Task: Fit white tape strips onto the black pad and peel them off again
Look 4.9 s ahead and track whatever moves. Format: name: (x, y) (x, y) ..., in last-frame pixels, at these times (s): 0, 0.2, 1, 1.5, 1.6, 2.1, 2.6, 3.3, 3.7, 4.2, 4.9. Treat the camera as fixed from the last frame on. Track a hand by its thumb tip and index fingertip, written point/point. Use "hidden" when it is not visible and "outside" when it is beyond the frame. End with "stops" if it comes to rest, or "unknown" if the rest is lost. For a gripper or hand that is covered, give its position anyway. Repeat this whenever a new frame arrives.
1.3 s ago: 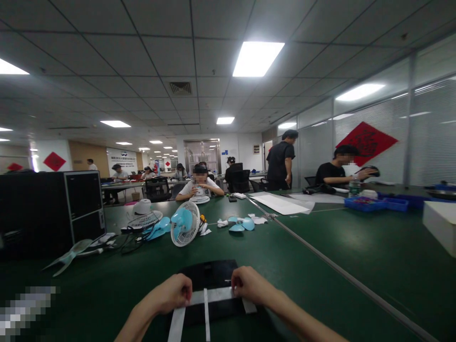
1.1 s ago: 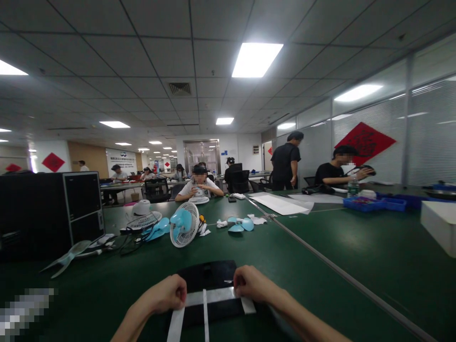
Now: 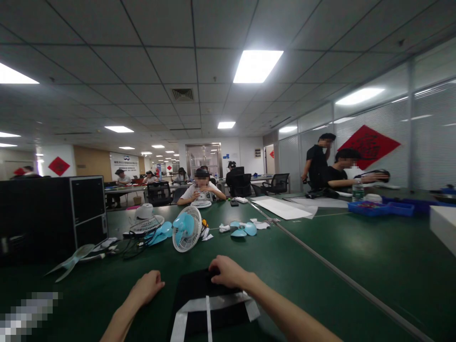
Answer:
black pad: (209, 294) (208, 294) (276, 267) (309, 275) (308, 277) (310, 277) (310, 277) (310, 277) (310, 277) (310, 275) (317, 265)
joined white tape strips: (209, 303) (209, 303) (265, 257) (295, 268) (296, 270) (297, 270) (297, 270) (285, 247) (265, 281) stops
right hand: (213, 281)/(210, 271) (211, 280)/(210, 273) (277, 248)/(279, 252) (317, 262)/(320, 267) (318, 264)/(321, 268) (324, 273)/(335, 285) (327, 294)/(327, 287) (306, 256)/(301, 252) (294, 307)/(291, 310) (311, 260)/(312, 258) (326, 249)/(329, 256)

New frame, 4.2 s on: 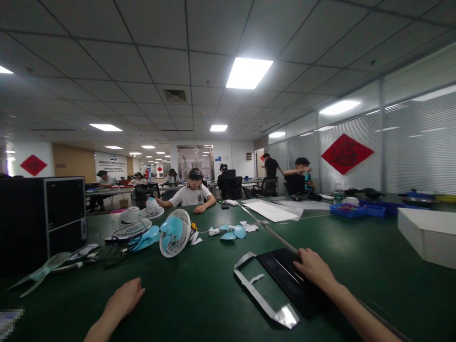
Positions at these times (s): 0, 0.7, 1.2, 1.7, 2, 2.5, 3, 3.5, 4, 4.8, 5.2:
black pad: (294, 276) (301, 265) (229, 284) (194, 312) (191, 313) (195, 312) (196, 310) (195, 306) (198, 305) (197, 299) (197, 299)
joined white tape strips: (252, 288) (252, 288) (252, 288) (252, 288) (252, 288) (252, 288) (253, 282) (255, 246) (204, 282) (193, 305) (193, 309)
left hand: (141, 289)/(139, 294) (142, 288)/(139, 294) (141, 288)/(139, 294) (159, 286)/(158, 287) (163, 314)/(169, 282) (163, 316)/(170, 285) (165, 313)/(169, 286) (169, 306)/(170, 281) (172, 304)/(171, 280) (171, 310)/(166, 315) (171, 316)/(163, 317)
right hand: (295, 261)/(296, 258) (309, 249)/(311, 256) (232, 257)/(230, 256) (194, 290)/(190, 284) (193, 289)/(191, 282) (252, 302)/(253, 285) (276, 303)/(272, 310) (284, 268)/(279, 265) (236, 278)/(234, 279) (226, 296)/(222, 296) (226, 299)/(224, 296)

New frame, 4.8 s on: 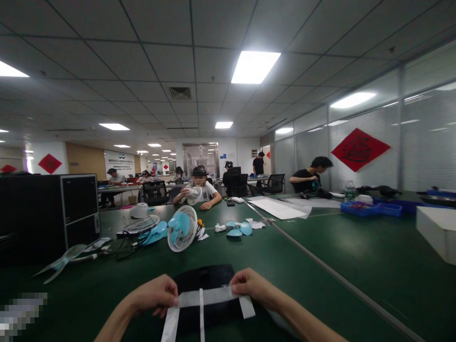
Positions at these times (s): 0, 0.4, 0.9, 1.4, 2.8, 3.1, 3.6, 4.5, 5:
left hand: (181, 302)/(176, 307) (181, 308)/(173, 309) (177, 309)/(173, 309) (181, 307)/(194, 301) (195, 305)/(205, 305) (192, 307)/(204, 306) (188, 310)/(201, 309) (179, 311)/(183, 309) (176, 310)/(169, 305)
right hand: (235, 292)/(230, 291) (234, 294)/(232, 291) (233, 295)/(232, 292) (235, 297)/(232, 293) outside/(207, 337) outside/(201, 330) outside/(204, 334) (214, 308)/(214, 315) (240, 298)/(234, 297)

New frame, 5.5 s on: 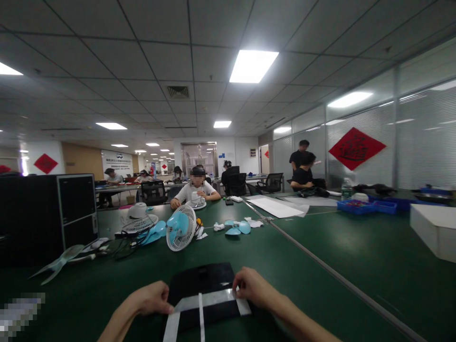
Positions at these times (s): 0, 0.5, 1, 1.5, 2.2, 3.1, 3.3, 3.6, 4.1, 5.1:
black pad: (204, 294) (204, 294) (204, 294) (204, 294) (200, 294) (231, 265) (258, 261) (290, 263) (306, 274) (306, 274)
joined white tape strips: (200, 300) (200, 301) (200, 300) (201, 301) (201, 301) (221, 260) (250, 256) (283, 259) (294, 269) (292, 269)
left hand: (168, 312)/(164, 305) (166, 313)/(164, 306) (164, 310)/(163, 306) (159, 286)/(156, 289) (160, 285)/(157, 288) stops
right hand: (238, 296)/(233, 293) (242, 296)/(234, 291) (242, 283)/(236, 283) (218, 278)/(212, 270) (206, 276)/(201, 269) (231, 247)/(228, 245) (259, 242)/(256, 241) (293, 245)/(289, 245) (305, 255)/(301, 256) (315, 261)/(317, 267)

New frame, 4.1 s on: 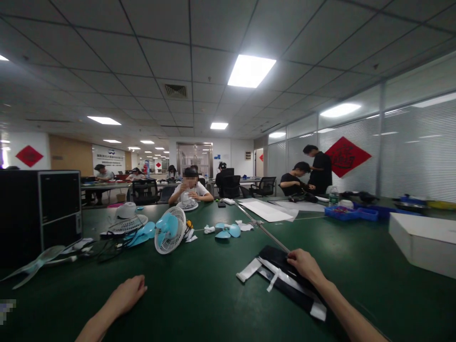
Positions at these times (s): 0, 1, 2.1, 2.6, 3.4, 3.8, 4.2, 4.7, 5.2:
black pad: (289, 278) (288, 279) (288, 279) (288, 279) (288, 279) (287, 276) (286, 269) (231, 275) (183, 311)
joined white tape strips: (278, 273) (276, 273) (277, 273) (266, 261) (256, 303) (252, 315) stops
left hand: (144, 286)/(141, 293) (144, 286)/(142, 293) (144, 286)/(143, 291) (144, 287)/(142, 292) (144, 286)/(142, 292) (144, 286)/(142, 292) (144, 285)/(142, 292) (145, 286)/(143, 292) (155, 284)/(153, 289)
right hand: (289, 260)/(286, 261) (298, 265)/(300, 271) (304, 287)/(302, 283) (301, 280)/(296, 273) (296, 320)/(288, 320) (287, 264)/(284, 263) (292, 253)/(293, 257) (235, 248)/(232, 247) (185, 291)/(183, 288)

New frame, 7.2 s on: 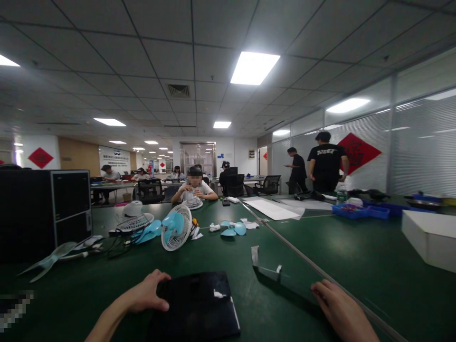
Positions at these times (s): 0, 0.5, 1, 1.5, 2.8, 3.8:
joined white tape strips: (278, 277) (238, 241) (199, 294) (191, 306) (190, 306) (182, 308)
left hand: (165, 308)/(171, 279) (168, 304)/(172, 277) (170, 285)/(170, 273) (170, 310)/(168, 310) (163, 319)/(164, 311) (181, 312)/(189, 312)
right hand: (314, 292)/(312, 296) (271, 261)/(266, 264) (236, 293)/(236, 296) (230, 302)/(227, 302) (231, 298)/(226, 295) outside/(196, 322)

